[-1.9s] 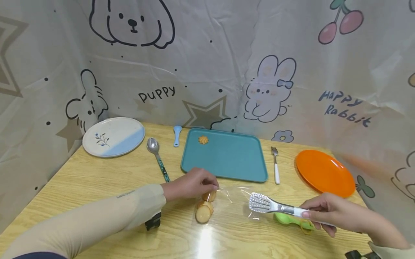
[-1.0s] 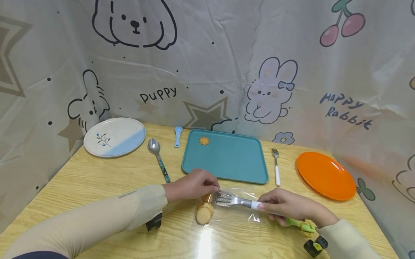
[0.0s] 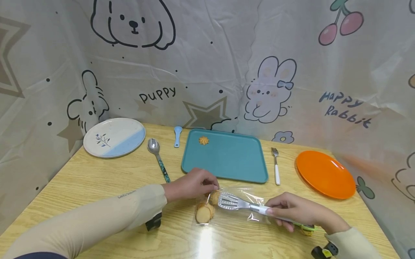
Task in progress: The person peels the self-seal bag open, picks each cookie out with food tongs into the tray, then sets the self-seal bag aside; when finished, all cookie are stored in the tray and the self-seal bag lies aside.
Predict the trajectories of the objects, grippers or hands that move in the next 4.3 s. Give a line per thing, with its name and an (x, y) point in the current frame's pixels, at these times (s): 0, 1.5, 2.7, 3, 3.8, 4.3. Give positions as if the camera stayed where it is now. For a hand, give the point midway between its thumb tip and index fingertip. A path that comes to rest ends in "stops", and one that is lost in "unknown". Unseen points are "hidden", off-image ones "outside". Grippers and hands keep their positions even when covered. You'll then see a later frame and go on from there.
metal food tongs: (261, 209) (248, 157) (312, 203) (303, 214) (260, 205) (250, 204)
golden ridged cookie: (215, 197) (224, 142) stops
right hand: (267, 214) (249, 162) (315, 207) (307, 217) (261, 208) (254, 210)

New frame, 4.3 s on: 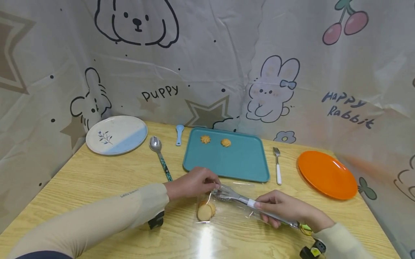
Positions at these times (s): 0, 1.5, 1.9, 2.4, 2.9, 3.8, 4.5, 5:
metal food tongs: (252, 204) (278, 216) (312, 217) (283, 172) (268, 164) (299, 186) (285, 212) (259, 208)
brown oval cookie: hidden (235, 195) (266, 188) (254, 150) (244, 147) stops
right hand: (255, 209) (281, 219) (313, 220) (284, 177) (267, 168) (301, 191) (288, 214) (264, 211)

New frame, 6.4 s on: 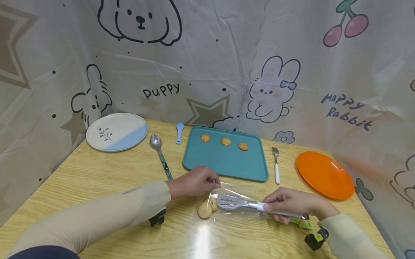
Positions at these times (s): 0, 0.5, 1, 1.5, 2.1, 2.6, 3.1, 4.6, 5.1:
metal food tongs: (259, 206) (255, 205) (250, 204) (267, 206) (298, 211) (281, 175) (235, 166) (298, 213) (267, 208)
yellow patterned cookie: (214, 205) (214, 205) (219, 199) (223, 194) (252, 193) (244, 156) (204, 157) stops
right hand: (265, 210) (260, 208) (255, 207) (269, 209) (301, 213) (281, 180) (236, 169) (300, 215) (271, 210)

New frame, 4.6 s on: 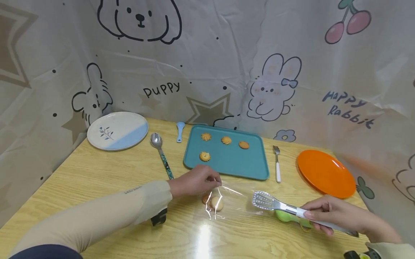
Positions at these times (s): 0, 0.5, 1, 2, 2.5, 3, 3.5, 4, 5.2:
metal food tongs: (299, 212) (268, 207) (258, 201) (287, 210) (309, 190) (262, 169) (260, 171) (270, 170) (286, 208)
pale round cookie: (217, 203) (217, 203) (217, 203) (241, 200) (266, 168) (227, 155) (226, 157) stops
right hand: (301, 214) (271, 209) (261, 203) (290, 211) (308, 194) (263, 173) (259, 175) (272, 174) (289, 210)

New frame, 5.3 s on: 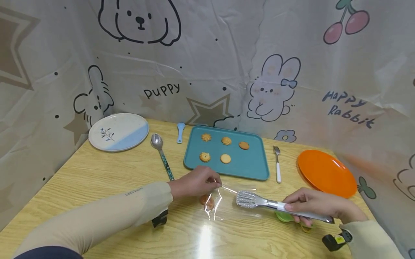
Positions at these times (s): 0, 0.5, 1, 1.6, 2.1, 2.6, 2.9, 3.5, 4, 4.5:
metal food tongs: (280, 206) (256, 201) (252, 201) (246, 204) (254, 205) (304, 211) (315, 197) (276, 177) (276, 178) hidden
brown pretzel-shaped cookie: (207, 201) (207, 201) (207, 201) (207, 201) (209, 203) (255, 193) (269, 172) (244, 160) stops
right hand: (284, 209) (261, 205) (256, 204) (252, 207) (259, 208) (307, 213) (314, 200) (277, 180) (276, 180) unknown

